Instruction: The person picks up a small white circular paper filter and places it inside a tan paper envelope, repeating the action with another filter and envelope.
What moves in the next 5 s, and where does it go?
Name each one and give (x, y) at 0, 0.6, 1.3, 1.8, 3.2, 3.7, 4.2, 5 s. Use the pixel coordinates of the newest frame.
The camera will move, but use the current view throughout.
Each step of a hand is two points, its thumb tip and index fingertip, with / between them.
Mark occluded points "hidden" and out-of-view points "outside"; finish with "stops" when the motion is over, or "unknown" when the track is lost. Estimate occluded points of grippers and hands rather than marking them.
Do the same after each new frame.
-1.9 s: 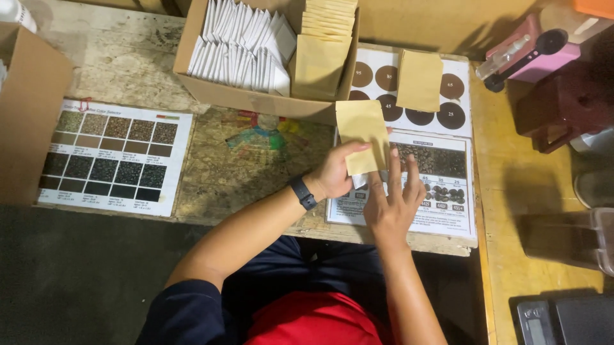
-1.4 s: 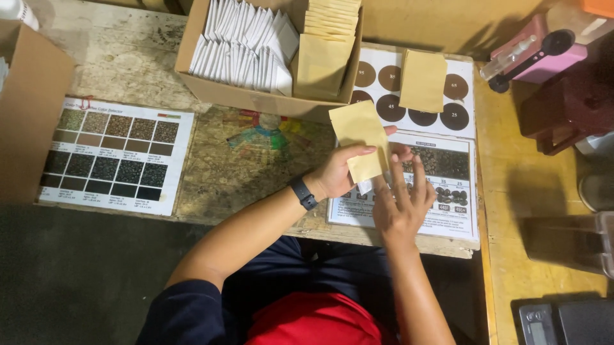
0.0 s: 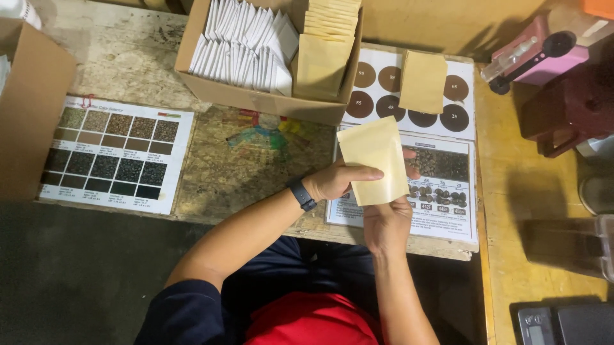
tan paper envelope: (374, 161) (381, 175) (398, 163) (402, 167) (382, 142) (325, 56) (329, 67) (325, 71)
left hand: (387, 182)/(414, 155) (394, 195)/(417, 172) (390, 157)/(390, 153) (387, 152)/(376, 162) (368, 142)/(368, 141) (273, 83)/(271, 69) (276, 81)/(273, 68) (244, 65)/(240, 54)
right hand: (375, 186)/(382, 172) (376, 179)/(387, 159) (422, 175)/(427, 166) (420, 163)/(423, 165) (383, 142)/(387, 144) (336, 52)/(343, 48) (343, 60)/(344, 39) (298, 236)/(288, 247)

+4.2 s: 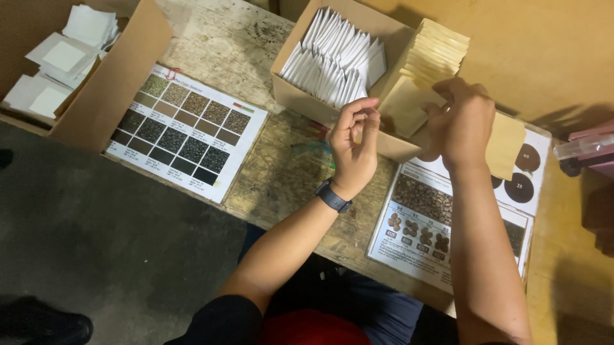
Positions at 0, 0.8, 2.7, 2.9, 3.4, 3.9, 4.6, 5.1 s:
white paper filter: (376, 63) (376, 63) (382, 38) (406, 43) (475, 202) (471, 208) (465, 207) (473, 197)
left hand: (373, 116)/(375, 103) (352, 95)/(354, 84) (377, 32)/(380, 35) (396, 25)/(388, 33) (488, 203)/(476, 184) (475, 202)/(477, 193) (470, 191)/(471, 187) (467, 185)/(464, 181)
right hand: (429, 106)/(438, 88) (361, 278)/(347, 285) unknown

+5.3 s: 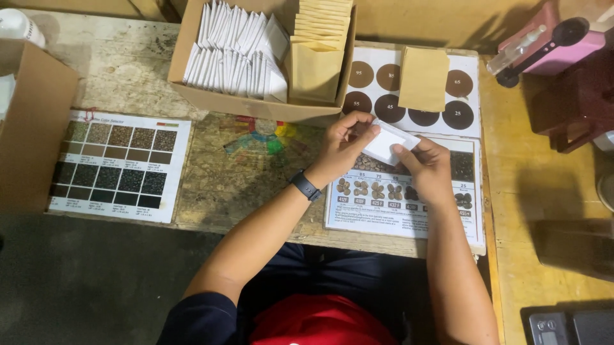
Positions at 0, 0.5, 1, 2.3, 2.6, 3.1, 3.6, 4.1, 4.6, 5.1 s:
white paper filter: (389, 143) (399, 135) (395, 125) (401, 154) (399, 154) (388, 153) (386, 152) (398, 154) (393, 150) (390, 156)
left hand: (378, 129)/(376, 126) (381, 127)/(379, 118) (389, 142)/(381, 127) (384, 147)/(384, 142) (382, 144)/(383, 139) (387, 145)/(387, 141) (386, 144)/(385, 142) (384, 145)/(385, 141) stops
right hand: (393, 145)/(393, 144) (402, 142)/(406, 136) (432, 134)/(405, 132) (408, 140)/(406, 141) (404, 139)/(404, 140) (402, 143)/(399, 145) (400, 143)/(398, 141) (395, 143)/(396, 142) (396, 146)/(400, 145) (397, 147)/(395, 146)

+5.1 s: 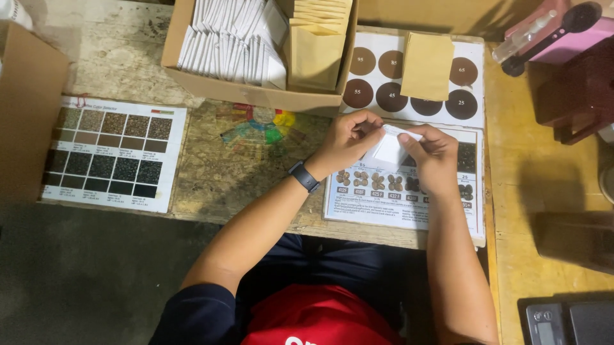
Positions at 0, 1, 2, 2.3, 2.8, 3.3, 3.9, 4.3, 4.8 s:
white paper filter: (391, 147) (388, 149) (392, 138) (386, 144) (389, 140) (406, 136) (386, 152) (406, 136) (380, 147)
right hand: (399, 137)/(397, 137) (395, 139)/(392, 137) (402, 137)/(399, 138) (382, 144)/(384, 145) (387, 142)/(390, 138) (403, 130)/(403, 127) (384, 142)/(385, 140) (415, 123)/(412, 123) (384, 142)/(384, 138)

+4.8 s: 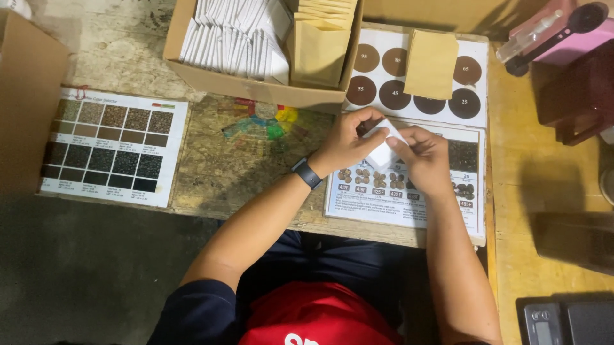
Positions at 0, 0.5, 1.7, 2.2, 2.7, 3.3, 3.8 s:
white paper filter: (384, 145) (393, 137) (389, 143) (383, 146) (405, 129) (402, 136) (391, 146)
right hand: (388, 140)/(388, 136) (402, 133)/(399, 132) (386, 140)/(388, 140) (378, 148)/(382, 153) (406, 127)/(403, 128) (404, 131)/(397, 134) (390, 142)/(390, 156)

